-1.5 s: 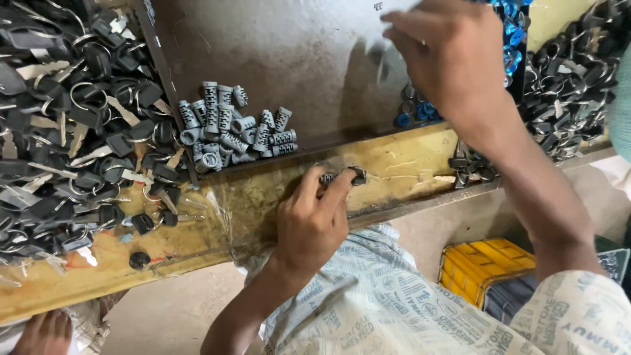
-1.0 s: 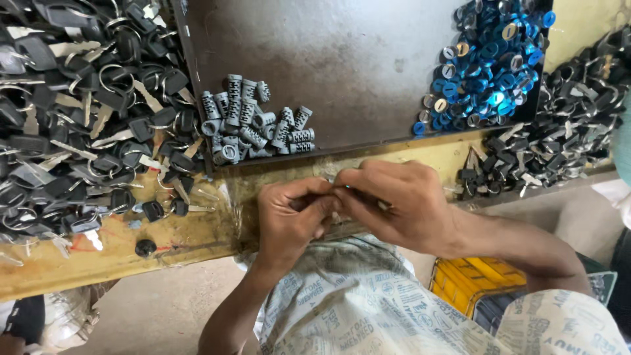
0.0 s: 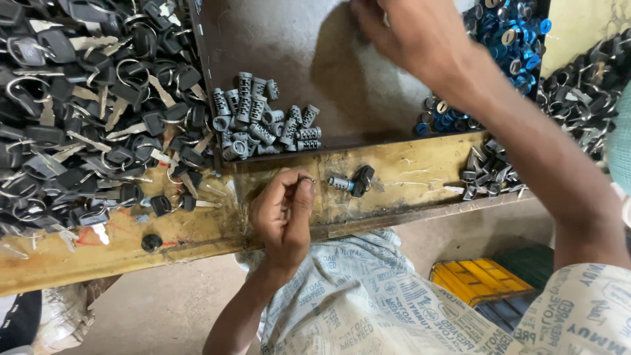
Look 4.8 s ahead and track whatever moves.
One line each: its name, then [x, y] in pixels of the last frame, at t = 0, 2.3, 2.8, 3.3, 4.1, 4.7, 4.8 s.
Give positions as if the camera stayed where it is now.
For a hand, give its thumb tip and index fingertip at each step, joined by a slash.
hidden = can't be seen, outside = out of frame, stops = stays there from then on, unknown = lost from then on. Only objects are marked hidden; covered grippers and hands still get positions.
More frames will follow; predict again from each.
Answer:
left hand: [306, 181]/[313, 182] [321, 170]/[318, 170] [322, 173]/[320, 172] [313, 171]/[316, 171] [334, 188]/[346, 186] [330, 189]/[336, 186] [324, 191]/[329, 189]

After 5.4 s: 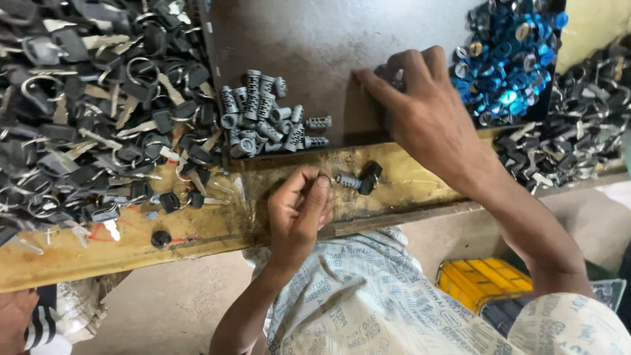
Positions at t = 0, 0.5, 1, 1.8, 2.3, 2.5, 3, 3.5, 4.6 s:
grey slotted lock cylinder: [388, 76] [361, 188] [357, 189] [348, 187] [327, 180] [329, 182] [331, 182] [334, 183] [368, 220]
blue lock cap: hidden hidden hidden hidden hidden hidden [416, 27] [383, 128] [371, 217]
left hand: [324, 182]/[332, 188] [341, 187]/[352, 199] [340, 185]/[344, 194] [360, 200]/[349, 189] [325, 179]/[324, 174] [328, 181]/[325, 176] [329, 182]/[327, 177] [331, 181]/[330, 180] [379, 213]/[387, 209]
right hand: [403, 107]/[372, 80] [368, 194]/[367, 174] [366, 195]/[359, 175] [357, 195]/[358, 173] unknown

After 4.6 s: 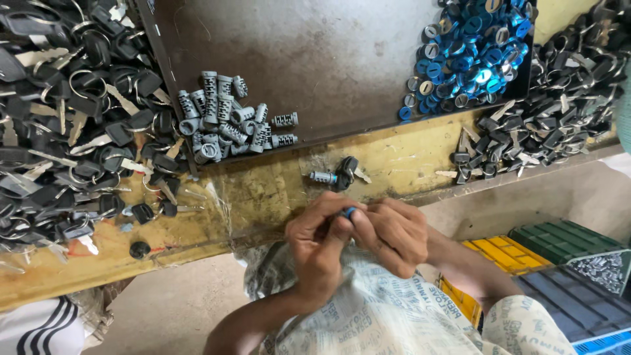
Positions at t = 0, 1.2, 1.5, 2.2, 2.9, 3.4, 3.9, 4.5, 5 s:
lock cylinder with black keys: [336, 176] [359, 176] [364, 178] [327, 199] hidden hidden hidden hidden hidden
grey slotted lock cylinder: [346, 215] [313, 196] [311, 198] [321, 204] hidden hidden hidden hidden hidden
blue lock cap: [349, 212] [316, 195] [313, 196] [325, 203] hidden hidden hidden hidden hidden
left hand: [354, 208]/[364, 203] [320, 198]/[320, 184] [317, 196]/[315, 184] [315, 194]/[313, 209] [319, 180]/[329, 201] [318, 185]/[324, 206] [316, 181]/[332, 191] [325, 178]/[326, 179] [317, 174]/[320, 180]
right hand: [349, 215]/[354, 209] [344, 194]/[366, 195] [345, 199]/[366, 201] [341, 221]/[346, 198] outside outside [358, 129]/[352, 114] outside outside

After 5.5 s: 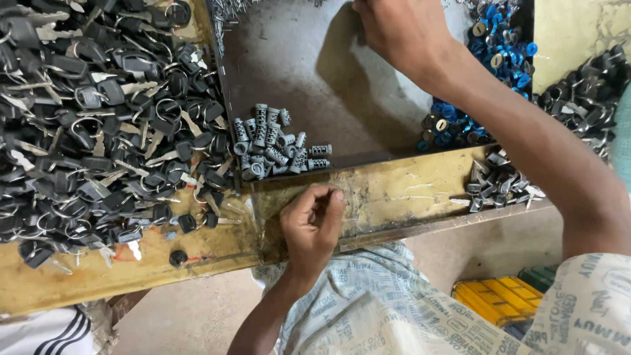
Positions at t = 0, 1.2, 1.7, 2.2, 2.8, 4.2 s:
left hand: [339, 196]/[341, 197] [353, 204]/[352, 202] [328, 196]/[332, 198] [331, 197]/[335, 201] [342, 211]/[354, 210] [329, 206]/[335, 210]

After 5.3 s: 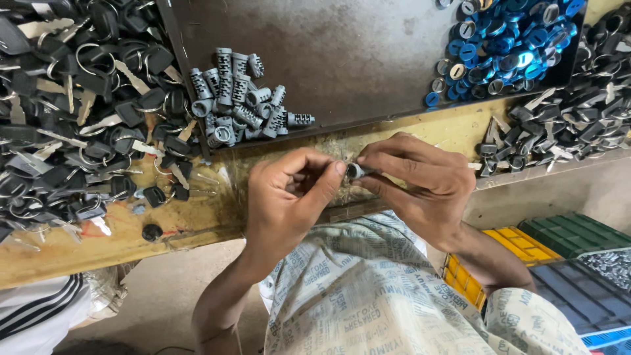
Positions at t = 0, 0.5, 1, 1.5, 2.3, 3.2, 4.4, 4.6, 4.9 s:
grey slotted lock cylinder: [354, 171] [352, 171] [349, 170] [340, 164] [342, 173] [357, 216] [360, 178] [370, 180] [366, 183]
blue lock cap: hidden hidden hidden hidden [386, 37] [352, 214] [356, 175] [366, 178] [360, 182]
pair of black-headed keys: hidden hidden hidden hidden hidden hidden [441, 147] [448, 160] [402, 183]
left hand: [339, 168]/[342, 174] [340, 170]/[337, 174] [354, 177]/[340, 167] [330, 169]/[328, 165] [334, 170]/[334, 164] [341, 200]/[333, 174] [352, 175]/[355, 171] [360, 174]/[364, 172] [358, 180]/[356, 168]
right hand: [361, 178]/[364, 159] [361, 183]/[364, 161] [344, 176]/[364, 171] [337, 190]/[350, 168] [412, 69]/[402, 32] [360, 226]/[362, 199] [429, 162]/[445, 138] [442, 161]/[435, 155] [397, 186]/[398, 183]

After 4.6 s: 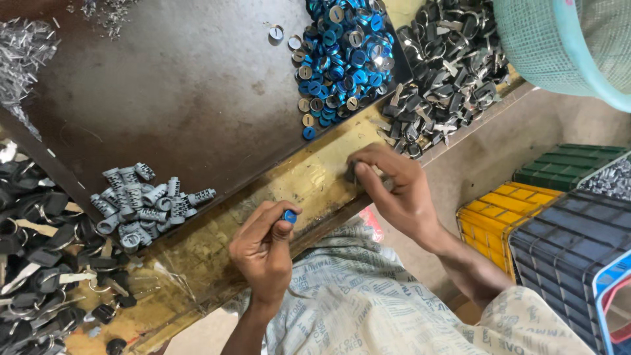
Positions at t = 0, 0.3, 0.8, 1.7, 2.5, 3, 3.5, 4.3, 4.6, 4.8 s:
grey slotted lock cylinder: [287, 219] [279, 225] [273, 234] [279, 205] stops
blue lock cap: [290, 216] [282, 222] [276, 230] hidden hidden [300, 194] stops
pair of black-headed keys: [353, 172] [312, 211] [299, 230] [310, 189] [311, 181] stops
left hand: [288, 213]/[293, 208] [285, 220]/[283, 209] [275, 229]/[276, 219] [295, 209]/[295, 189] [277, 223]/[280, 217] [245, 219]/[241, 211] [238, 224]/[243, 220] [265, 211]/[271, 211] [258, 206]/[257, 204] [253, 215]/[260, 215]
right hand: [353, 172]/[346, 169] [316, 213]/[317, 209] [308, 234]/[305, 226] [287, 33]/[293, 29] [279, 233]/[270, 213] [180, 46]/[181, 37] [164, 38]/[176, 31] [290, 204]/[286, 200] [275, 199]/[271, 192] [243, 153]/[236, 153]

